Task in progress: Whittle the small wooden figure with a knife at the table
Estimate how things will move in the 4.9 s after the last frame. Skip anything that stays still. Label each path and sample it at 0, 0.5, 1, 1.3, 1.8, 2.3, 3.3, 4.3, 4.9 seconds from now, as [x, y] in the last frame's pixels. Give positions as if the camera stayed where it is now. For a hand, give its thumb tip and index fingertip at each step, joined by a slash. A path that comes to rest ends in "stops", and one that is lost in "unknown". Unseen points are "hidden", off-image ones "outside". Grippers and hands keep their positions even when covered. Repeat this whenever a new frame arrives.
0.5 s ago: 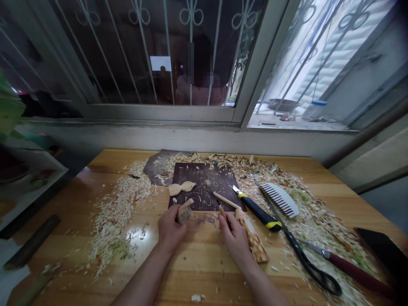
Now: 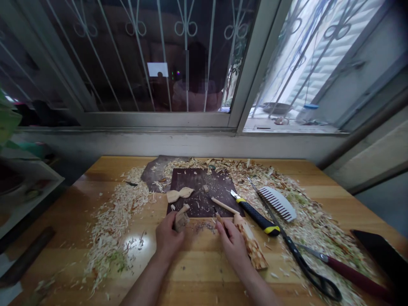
small partly carved wooden block: [181, 218] [177, 216] [176, 215] [170, 216] [175, 257] [190, 301] hidden [204, 253] [203, 251]
slim wooden-handled carving knife: [220, 221] [219, 221] [219, 225] [220, 226] [221, 227] [220, 235] [211, 238] [221, 241] [214, 237]
left hand: [181, 227]/[182, 218] [180, 221]/[179, 216] [180, 219]/[179, 213] [178, 216]/[171, 209] [169, 221]/[195, 236] [191, 251]/[217, 281] unknown
right hand: [218, 224]/[216, 231] [218, 224]/[214, 227] [218, 226]/[213, 226] [219, 230]/[218, 240] [219, 230]/[216, 223] [221, 230]/[215, 227] [224, 257]/[219, 248] [218, 237]/[215, 242] [207, 235]/[210, 243]

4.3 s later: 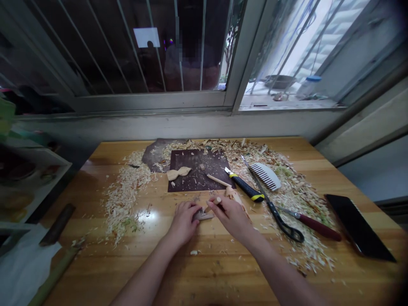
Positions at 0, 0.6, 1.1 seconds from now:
slim wooden-handled carving knife: [213, 205] [208, 203] [203, 200]
left hand: [197, 221]/[204, 208] [197, 220]/[204, 206] [203, 214]/[205, 209]
right hand: [210, 202]/[209, 206] [202, 202]/[204, 207] [197, 201]/[200, 206]

